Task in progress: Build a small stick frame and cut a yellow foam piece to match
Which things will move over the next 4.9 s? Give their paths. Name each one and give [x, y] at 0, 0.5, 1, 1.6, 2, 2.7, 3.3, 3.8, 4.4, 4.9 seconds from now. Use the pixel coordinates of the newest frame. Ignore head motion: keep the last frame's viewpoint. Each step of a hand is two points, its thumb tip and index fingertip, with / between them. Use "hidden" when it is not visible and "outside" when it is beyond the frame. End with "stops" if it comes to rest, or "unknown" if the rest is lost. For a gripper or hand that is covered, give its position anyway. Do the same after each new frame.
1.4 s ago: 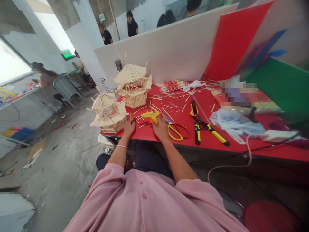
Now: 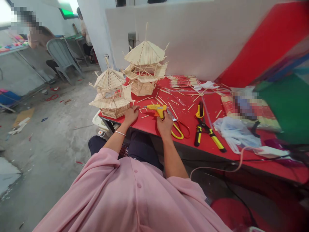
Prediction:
yellow hot glue gun: [159, 108] [158, 121] [161, 120] [156, 122] [156, 122] [156, 122] [156, 122] [160, 121] [171, 115] [171, 115]
small wooden stick frame: [142, 110] [142, 110] [142, 110] [142, 110] [142, 110] [142, 110] [142, 110] [145, 107] [148, 103] [132, 117]
left hand: [152, 112]/[154, 108] [153, 112]/[154, 110] [153, 112]/[154, 111] [156, 115]/[156, 114] [156, 114]/[156, 115] [156, 113]/[156, 115] [155, 113]/[155, 114] [156, 108]/[158, 110] [158, 106]/[160, 106] [165, 113]/[164, 112]
right hand: [175, 118]/[177, 112] [180, 128]/[181, 123] [182, 128]/[181, 122] [164, 113]/[166, 113] [165, 111]/[166, 112] [164, 111]/[166, 111] [164, 110]/[165, 110] [184, 126]/[184, 124] [185, 128]/[185, 124] [194, 122]/[202, 120]

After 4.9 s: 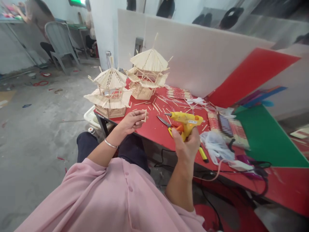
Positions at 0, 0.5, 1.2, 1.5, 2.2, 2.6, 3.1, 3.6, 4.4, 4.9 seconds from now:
yellow hot glue gun: [187, 121] [152, 122] [152, 124] [152, 124] [154, 124] [150, 125] [148, 127] [147, 130] [141, 130] [147, 129]
small wooden stick frame: [145, 117] [140, 123] [140, 125] [140, 125] [139, 125] [139, 126] [138, 126] [138, 125] [138, 125] [136, 122]
left hand: [163, 118]/[161, 117] [158, 122]/[159, 121] [158, 124]/[159, 123] [158, 125]/[158, 123] [159, 125]/[156, 123] [160, 125]/[156, 124] [159, 124]/[154, 124] [156, 123]/[151, 124] [157, 126]/[154, 126] [155, 121]/[150, 125]
right hand: [188, 130]/[195, 129] [181, 125]/[188, 128] [183, 127]/[188, 128] [182, 127]/[188, 129] [184, 128]/[190, 128] [183, 128]/[189, 129] [183, 129]/[188, 130] [182, 129]/[189, 128] [183, 129]/[187, 128] [181, 129]/[188, 137]

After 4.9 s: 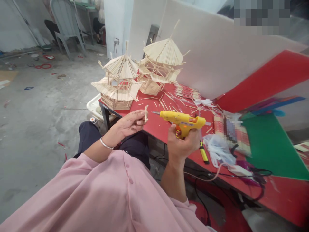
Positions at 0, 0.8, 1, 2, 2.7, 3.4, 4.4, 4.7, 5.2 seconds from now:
yellow hot glue gun: [184, 121] [176, 124] [176, 124] [178, 124] [176, 124] [177, 124] [174, 126] stops
small wooden stick frame: [146, 114] [143, 114] [143, 114] [144, 110] [145, 112] [143, 111] [139, 116] stops
left hand: [164, 115]/[158, 119] [162, 114]/[156, 117] [163, 114]/[156, 116] [160, 110]/[157, 112] [164, 114]/[159, 116] [159, 110]/[155, 113] [159, 115]/[152, 118] stops
right hand: [189, 126]/[195, 135] [185, 131]/[189, 138] [184, 131]/[189, 137] [188, 131]/[189, 138] [186, 130]/[189, 133] [186, 130]/[189, 139] [184, 133]/[186, 141] stops

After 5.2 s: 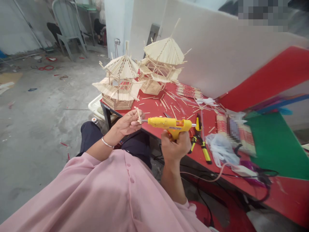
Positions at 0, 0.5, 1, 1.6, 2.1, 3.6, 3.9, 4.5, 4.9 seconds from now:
yellow hot glue gun: [173, 124] [174, 125] [177, 125] [184, 121] [181, 120] [180, 122] [183, 122] stops
small wooden stick frame: [139, 116] [139, 113] [144, 112] [147, 117] [148, 119] [154, 117] stops
left hand: [160, 114]/[152, 118] [158, 112]/[151, 116] [161, 111]/[156, 116] [164, 116]/[159, 120] [164, 119]/[159, 123] [167, 121]/[164, 120] [167, 117]/[164, 119] [165, 115]/[162, 120] [164, 114]/[161, 120]
right hand: [183, 133]/[187, 140] [183, 133]/[187, 140] [185, 131]/[189, 138] [188, 127]/[195, 135] [185, 127]/[189, 130] [193, 128]/[198, 129] [174, 116]/[175, 112] [168, 114]/[167, 113] [167, 115]/[165, 114]

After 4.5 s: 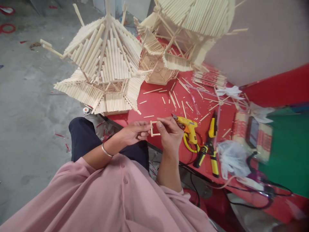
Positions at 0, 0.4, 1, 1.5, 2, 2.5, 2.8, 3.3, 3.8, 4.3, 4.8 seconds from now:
small wooden stick frame: [153, 129] [152, 130] [151, 129] [151, 130] [150, 119] [154, 110] [153, 110] [156, 102] stops
left hand: [170, 128]/[164, 131] [168, 129]/[163, 132] [169, 128]/[163, 133] [171, 130]/[162, 133] [169, 123]/[164, 124] [167, 114]/[167, 115] [165, 113]/[164, 115] [168, 105]/[167, 109] stops
right hand: [173, 124]/[171, 121] [171, 124]/[169, 121] [173, 126]/[171, 122] [172, 126]/[169, 126] [172, 123]/[168, 123] [174, 117]/[170, 118] [174, 117]/[169, 117] [172, 112]/[170, 114] stops

